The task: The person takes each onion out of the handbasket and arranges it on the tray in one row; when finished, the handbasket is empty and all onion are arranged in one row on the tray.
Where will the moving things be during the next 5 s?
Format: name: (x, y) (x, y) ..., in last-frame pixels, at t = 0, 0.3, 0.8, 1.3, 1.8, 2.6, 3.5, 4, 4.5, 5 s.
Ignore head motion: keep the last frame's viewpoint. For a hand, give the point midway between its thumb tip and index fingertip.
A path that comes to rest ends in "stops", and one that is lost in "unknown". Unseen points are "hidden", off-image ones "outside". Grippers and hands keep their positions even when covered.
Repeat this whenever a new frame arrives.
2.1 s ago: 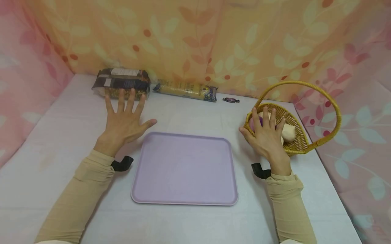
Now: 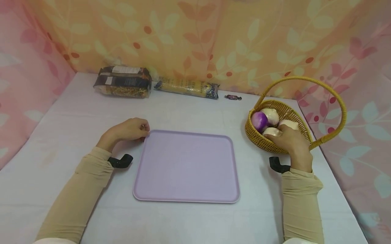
large white onion: (272, 135) (273, 133) (257, 120) (191, 142) (171, 148) (153, 151) stops
right hand: (271, 132) (273, 130) (254, 119) (190, 142) (168, 147) (150, 151) (152, 144) (219, 115) (271, 113) (261, 121)

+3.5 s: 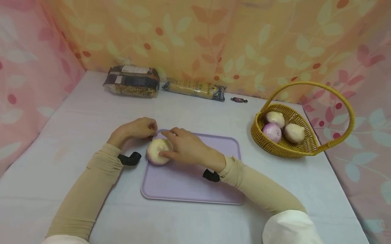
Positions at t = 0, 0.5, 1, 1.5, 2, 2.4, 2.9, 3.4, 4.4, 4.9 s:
purple onion: (272, 133) (272, 133) (272, 133) (272, 130) (274, 121) (257, 116) (212, 141) (197, 147) (185, 149) (186, 148)
right hand: (161, 144) (227, 117) (278, 117) (268, 124) (272, 114) (255, 111) (210, 141) (197, 149) (186, 149) (221, 134)

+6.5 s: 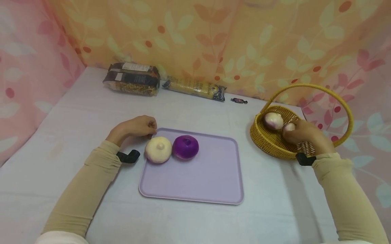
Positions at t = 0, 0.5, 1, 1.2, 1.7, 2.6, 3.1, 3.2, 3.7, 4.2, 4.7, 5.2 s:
white onion with purple tinge: (281, 125) (267, 116) (222, 145) (218, 149) (212, 148) stops
white onion with purple tinge: (274, 121) (274, 121) (274, 121) (274, 121) (274, 121) (274, 121) (274, 121) (274, 121) (274, 121) (271, 120) (271, 121) (281, 116)

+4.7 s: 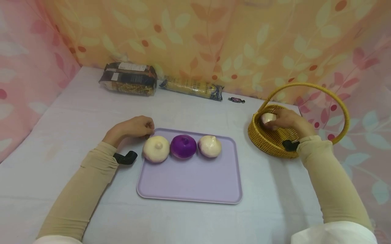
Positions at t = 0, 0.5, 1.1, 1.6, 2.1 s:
white onion with purple tinge: (269, 121) (278, 115) (250, 138) (237, 151) (233, 151)
right hand: (269, 119) (276, 113) (248, 137) (235, 151) (231, 151)

